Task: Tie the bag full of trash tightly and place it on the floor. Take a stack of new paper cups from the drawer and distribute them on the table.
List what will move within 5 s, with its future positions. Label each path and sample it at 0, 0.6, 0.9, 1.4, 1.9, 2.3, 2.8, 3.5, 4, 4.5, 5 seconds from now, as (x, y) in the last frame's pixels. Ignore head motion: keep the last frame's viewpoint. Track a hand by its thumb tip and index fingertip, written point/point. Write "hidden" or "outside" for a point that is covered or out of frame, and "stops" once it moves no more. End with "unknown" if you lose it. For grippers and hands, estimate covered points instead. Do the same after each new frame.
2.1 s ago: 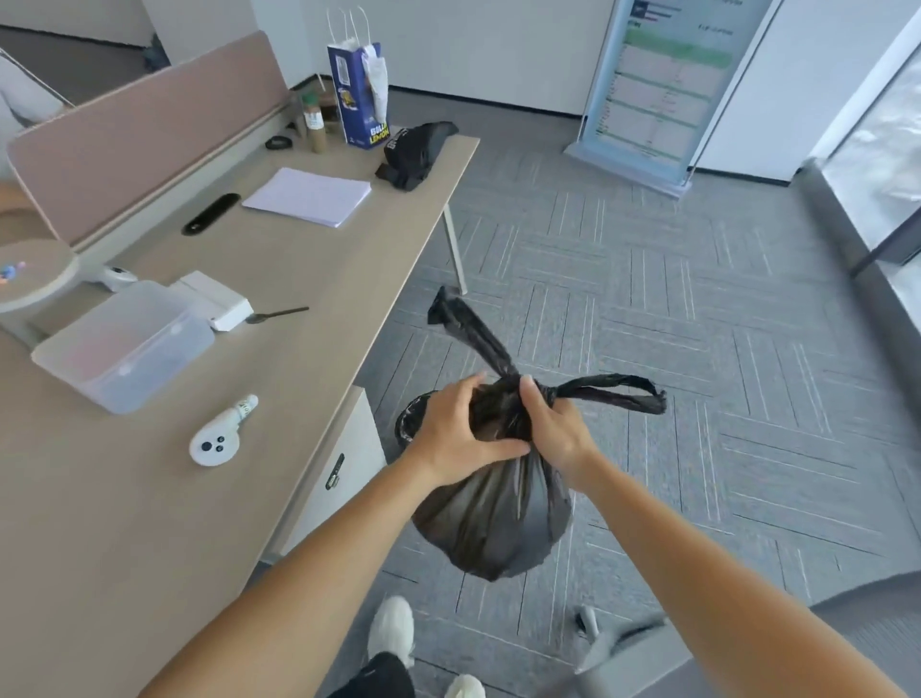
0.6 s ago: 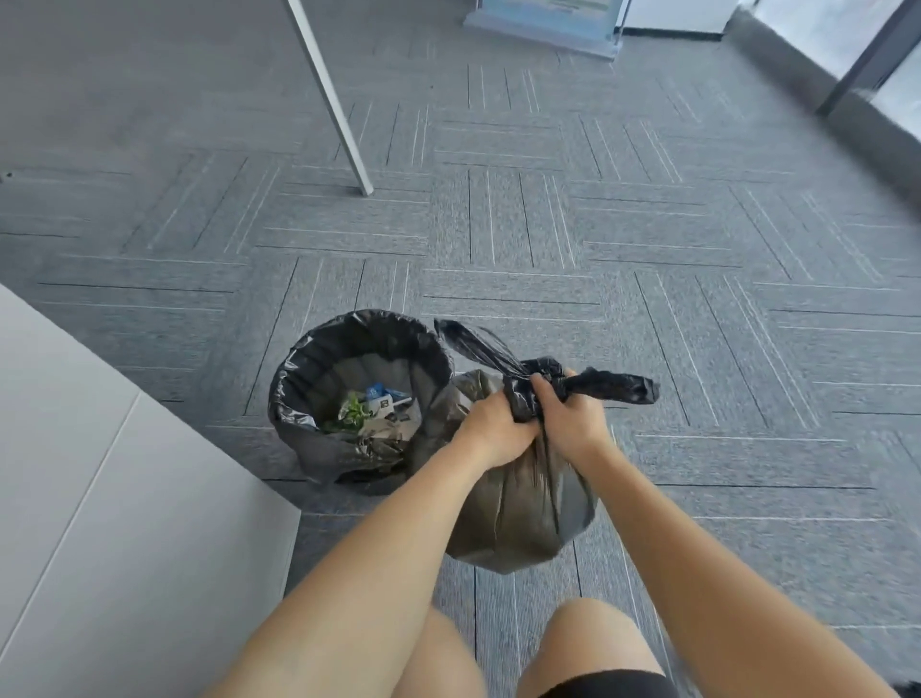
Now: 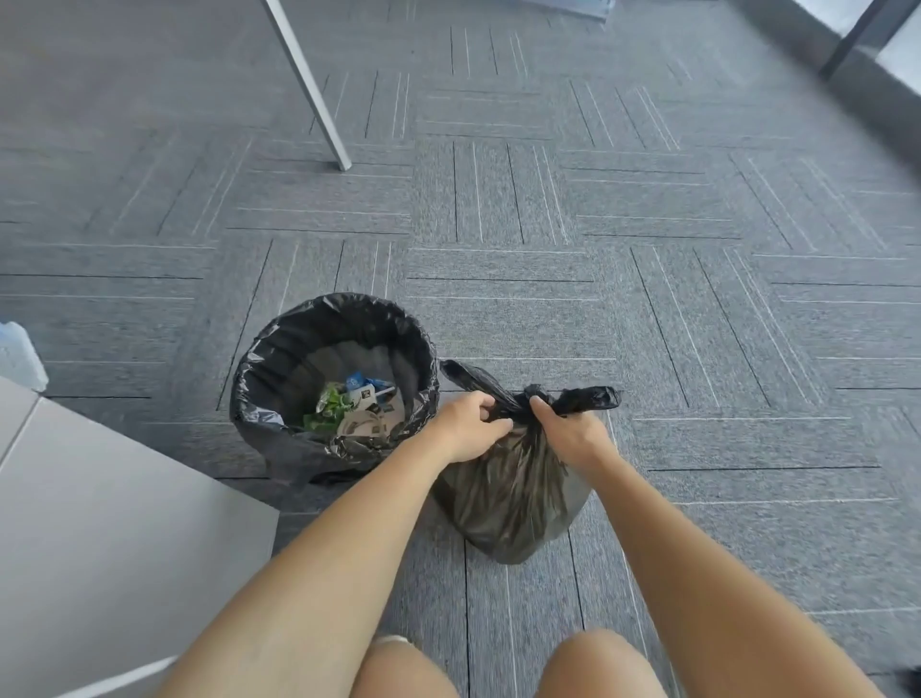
white cabinet drawer: (13, 410) (13, 410) (13, 410) (13, 410) (13, 410) (46, 632) outside outside outside outside hidden
left hand: (514, 420)/(491, 401) (466, 330)/(484, 367) unknown
right hand: (532, 396)/(541, 424) (549, 369)/(570, 398) unknown

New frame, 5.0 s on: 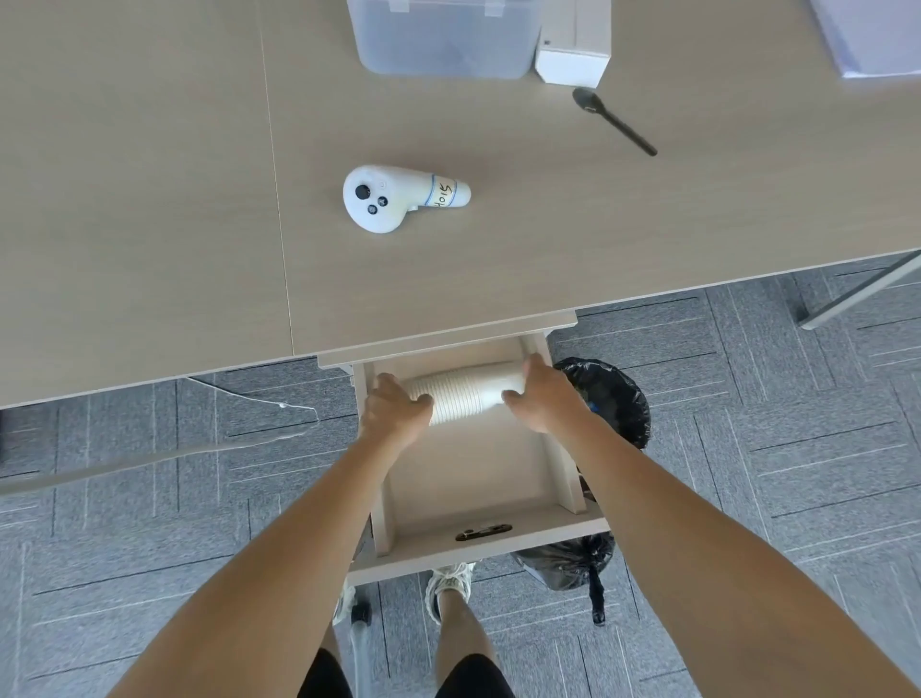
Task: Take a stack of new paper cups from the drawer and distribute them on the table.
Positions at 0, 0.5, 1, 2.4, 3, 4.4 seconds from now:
white cabinet drawer: (469, 472) (469, 472) (469, 472) (456, 395) (456, 356) hidden
stack of paper cups: (463, 393) (461, 417) (482, 390) (605, 239) (665, 227) hidden
left hand: (421, 394)/(395, 380) (442, 419)/(430, 384) (410, 369)/(414, 372) (432, 399)/(513, 372) (464, 362)/(494, 330) unknown
right hand: (509, 389)/(530, 363) (514, 435)/(485, 379) (494, 441)/(503, 374) (546, 307)/(625, 213) (583, 300)/(692, 199) unknown

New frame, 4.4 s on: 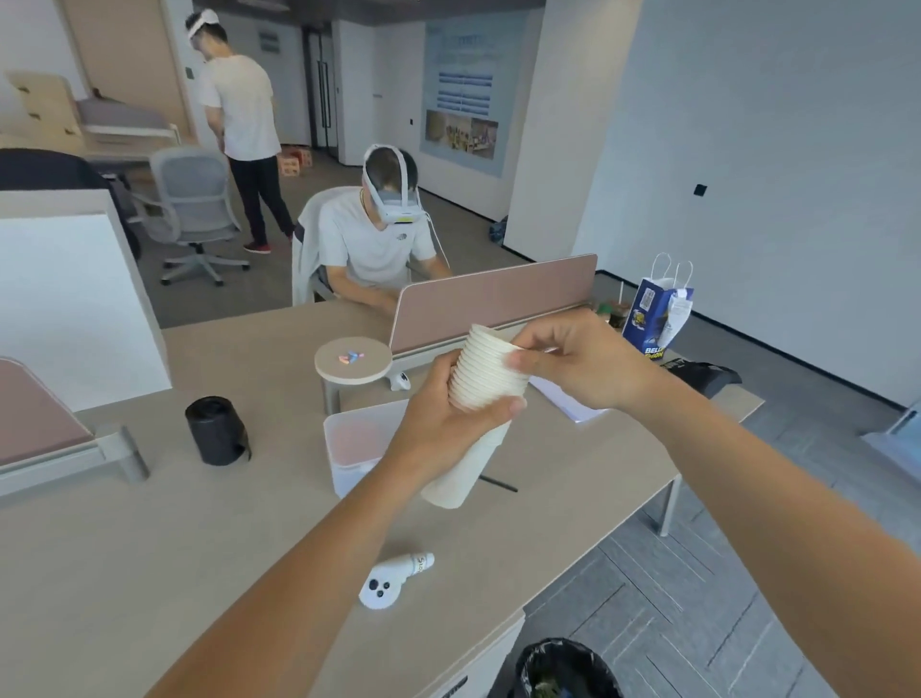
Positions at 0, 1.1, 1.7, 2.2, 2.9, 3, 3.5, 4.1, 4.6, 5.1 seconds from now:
stack of paper cups: (472, 414) (534, 364) (565, 370) (520, 385) (413, 427) (411, 426) (399, 422) (320, 461) (166, 559) (117, 524)
printed paper cup: hidden hidden hidden hidden (499, 403) (495, 443) (478, 496) (490, 490) stops
printed paper cup: hidden hidden hidden hidden hidden hidden hidden hidden (224, 482) (262, 454)
left hand: (520, 404)/(482, 356) (554, 352)/(533, 333) (586, 365)/(568, 344) (552, 385)/(536, 357) (446, 407)/(421, 379) (441, 405)/(415, 379) (427, 403)/(396, 380) (366, 447)/(341, 415) (223, 539)/(199, 491) (174, 474)/(136, 455)
right hand: (507, 357)/(510, 367) (620, 406)/(620, 412) (617, 406)/(626, 410) (547, 367)/(537, 360) (505, 394)/(533, 396) (499, 436)/(512, 444) (480, 499)/(485, 496) (347, 430)/(360, 445) (212, 502)/(256, 504) (264, 453)/(271, 457)

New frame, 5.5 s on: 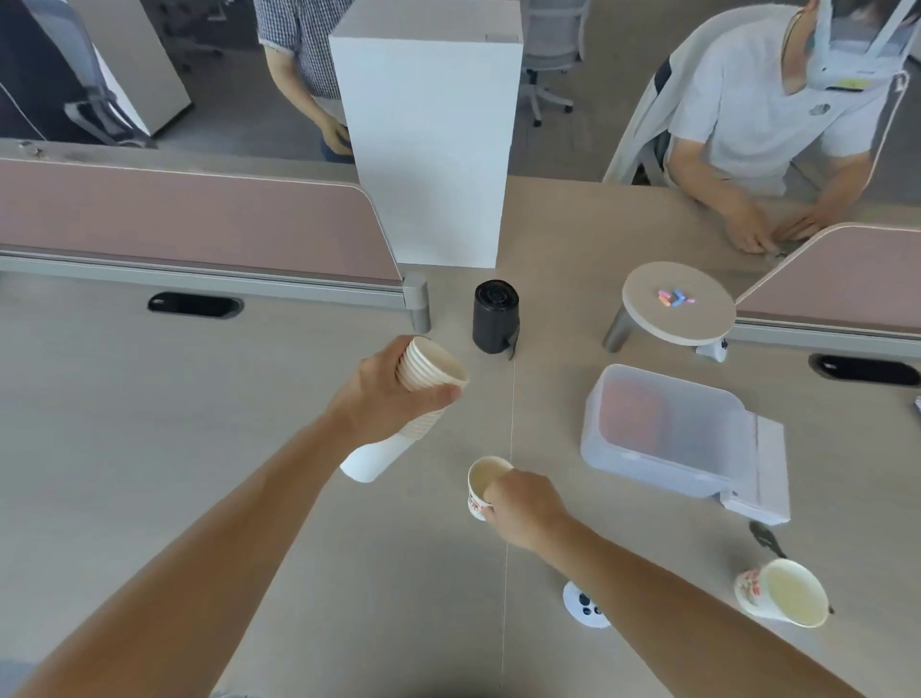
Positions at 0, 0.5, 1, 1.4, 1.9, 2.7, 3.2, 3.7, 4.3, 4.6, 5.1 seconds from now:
stack of paper cups: (407, 406) (418, 423) (259, 498) (39, 539) outside outside outside outside outside outside outside
printed paper cup: (488, 486) (485, 547) (489, 554) (489, 554) (489, 554) (489, 554) (489, 554) hidden hidden hidden hidden
printed paper cup: hidden hidden hidden hidden outside (8, 544) outside outside hidden hidden hidden
left hand: (461, 388)/(431, 346) (470, 413)/(446, 362) (311, 507)/(304, 427) (105, 535)/(95, 463) outside outside outside outside outside outside outside
right hand: (485, 495)/(505, 510) (484, 578)/(505, 578) (336, 478)/(355, 493) (80, 511)/(78, 524) (91, 449)/(115, 461) (70, 522)/(52, 530) (18, 507)/(34, 521) outside outside outside outside

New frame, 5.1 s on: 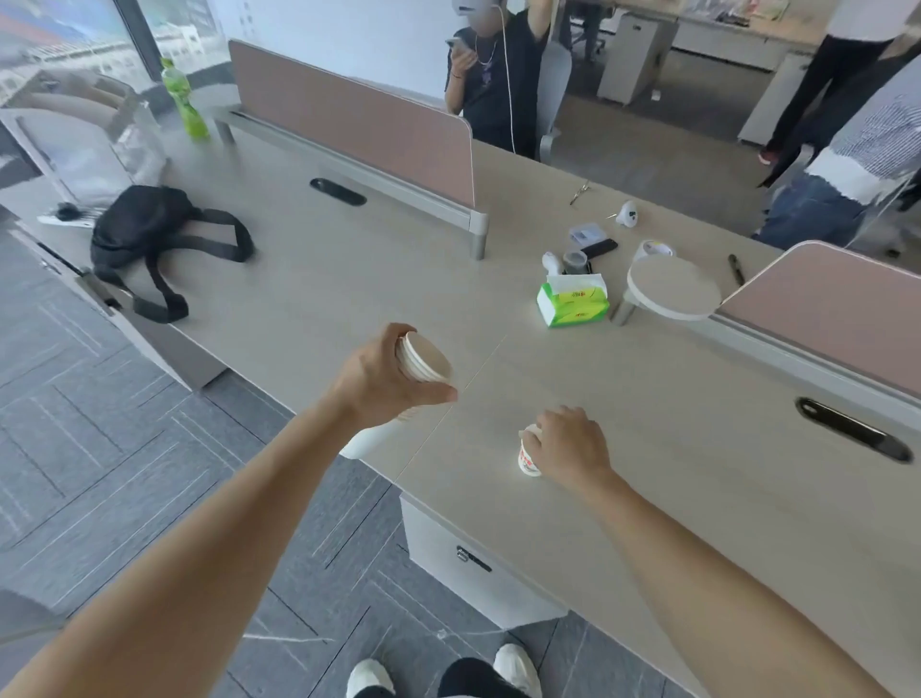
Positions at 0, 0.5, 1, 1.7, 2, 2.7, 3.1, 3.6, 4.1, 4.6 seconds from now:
stack of paper cups: (400, 389) (327, 345) (263, 333) (251, 306) (250, 284) (225, 269) (194, 294) (154, 287) (166, 286) (278, 231)
printed paper cup: hidden hidden (349, 303) (382, 362) (390, 363) stops
printed paper cup: hidden hidden hidden hidden hidden (226, 225) (210, 192) (182, 243) (175, 243) (166, 210)
left hand: (455, 392)/(417, 334) (359, 379)/(345, 323) (306, 333)/(277, 296) (282, 301)/(249, 274) (279, 292)/(251, 260) (261, 269)/(241, 244) (220, 268)/(188, 258) (173, 263)/(150, 259) (186, 263)/(163, 260) (300, 219)/(280, 208)
right hand: (529, 431)/(541, 435) (334, 360)/(363, 378) (331, 296)/(365, 306) (365, 357)/(376, 350) (292, 255)/(299, 273) (233, 257)/(269, 250) (234, 206)/(244, 203) (205, 257)/(207, 265) (200, 259)/(204, 254) (274, 245)/(266, 220)

